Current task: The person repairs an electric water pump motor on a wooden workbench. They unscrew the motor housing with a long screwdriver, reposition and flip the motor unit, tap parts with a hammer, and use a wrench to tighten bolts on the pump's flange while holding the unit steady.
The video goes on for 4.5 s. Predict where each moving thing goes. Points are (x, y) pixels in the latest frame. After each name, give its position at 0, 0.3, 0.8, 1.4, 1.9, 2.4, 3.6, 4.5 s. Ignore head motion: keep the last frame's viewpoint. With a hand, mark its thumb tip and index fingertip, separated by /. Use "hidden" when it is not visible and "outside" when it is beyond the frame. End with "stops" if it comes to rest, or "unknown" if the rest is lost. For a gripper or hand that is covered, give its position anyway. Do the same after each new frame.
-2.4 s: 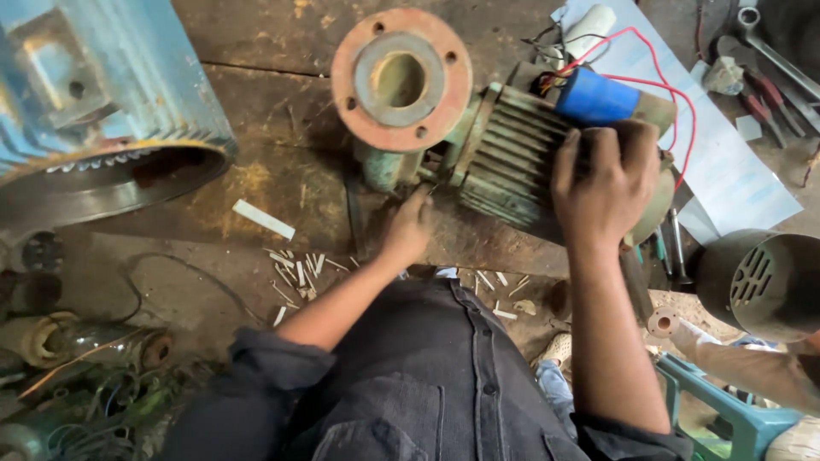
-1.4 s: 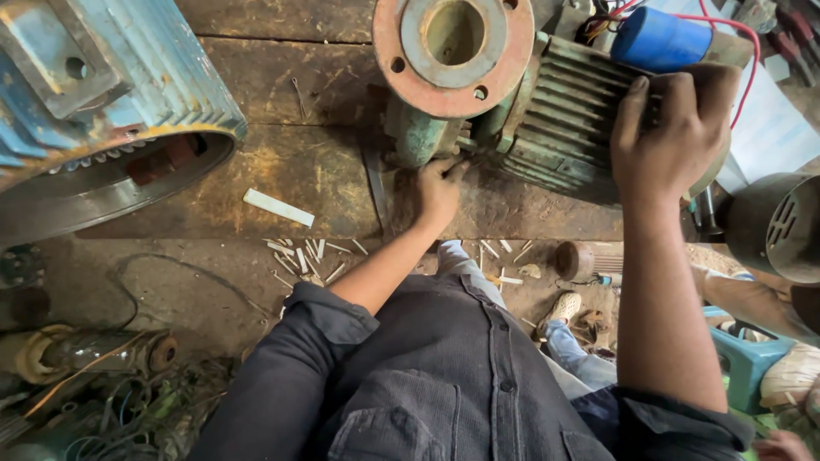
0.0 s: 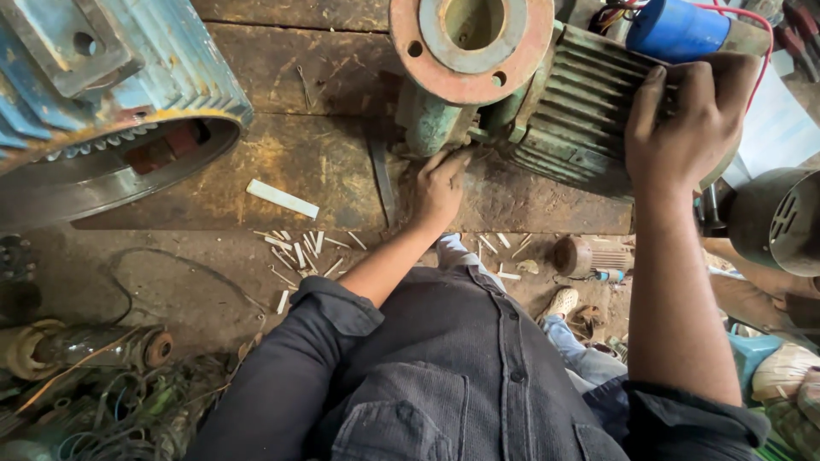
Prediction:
small silver wrench: (459, 151) (459, 153) (469, 153) (620, 162) (462, 147) (461, 152) (478, 154) (465, 153)
left hand: (458, 168)/(467, 150) (466, 159)/(468, 150) (473, 155)/(474, 153) (591, 208)/(594, 190) (463, 160)/(466, 145) (458, 167)/(468, 148) (476, 157)/(477, 147) (468, 162)/(467, 150)
right hand: (664, 93)/(673, 91) (666, 92)/(675, 93) (663, 96)/(676, 98) (662, 91)/(676, 73) (658, 96)/(668, 89) (664, 99)/(672, 95) (661, 101)/(670, 100) (663, 100)/(670, 102)

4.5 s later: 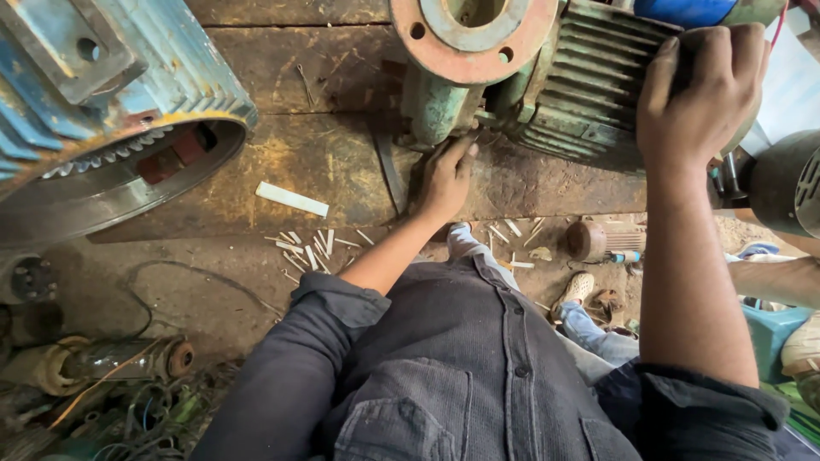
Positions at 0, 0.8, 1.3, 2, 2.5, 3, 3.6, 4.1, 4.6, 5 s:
small silver wrench: (471, 138) (488, 141) (491, 202) (539, 185) (522, 152) (605, 77) (515, 129) (519, 126) (556, 136) (517, 140)
left hand: (475, 147)/(473, 136) (493, 148)/(490, 133) (479, 175)/(478, 168) (487, 131)/(487, 126) (489, 136)/(487, 127) (493, 136)/(489, 130) (490, 141)/(494, 139) (494, 135)/(498, 137) (495, 134)/(487, 118) (493, 136)/(490, 124)
right hand: (677, 65)/(684, 66) (676, 64)/(685, 62) (514, 192)/(500, 183) (541, 202)/(545, 182) (501, 168)/(512, 161) (567, 79)/(561, 86) (496, 163)/(501, 141) (506, 149)/(510, 132) (542, 132)/(548, 126) (501, 170)/(504, 160)

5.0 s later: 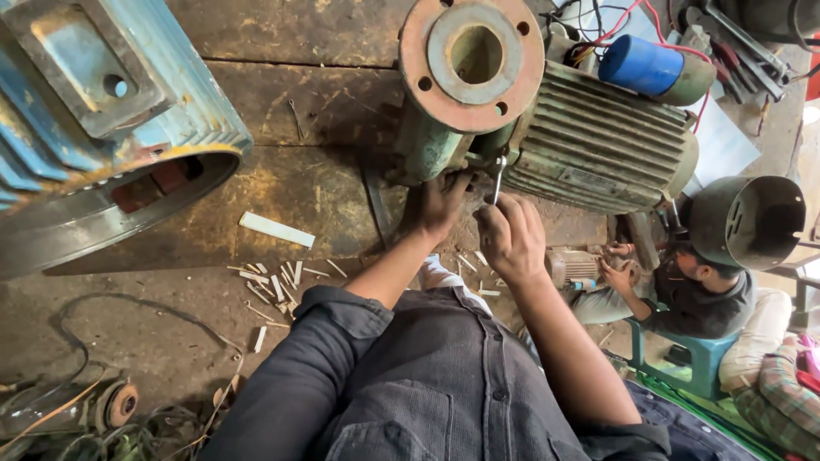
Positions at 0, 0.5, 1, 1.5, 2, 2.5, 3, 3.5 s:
small silver wrench: (498, 181) (553, 118) (625, 132) (610, 115) (607, 124) (600, 123) (606, 122) (620, 122)
left hand: (470, 174)/(467, 163) (472, 169)/(468, 167) (464, 169)/(461, 162) (448, 171)/(446, 164) (440, 167)/(439, 159) (428, 166)/(424, 157) (428, 167)/(426, 160) (433, 172)/(429, 165)
right hand: (483, 206)/(488, 198) (523, 137)/(529, 133) (632, 125)/(625, 119) (618, 105)/(605, 107) (598, 117)/(587, 114) (589, 124)/(585, 111) (591, 121)/(588, 107) (602, 115)/(598, 107)

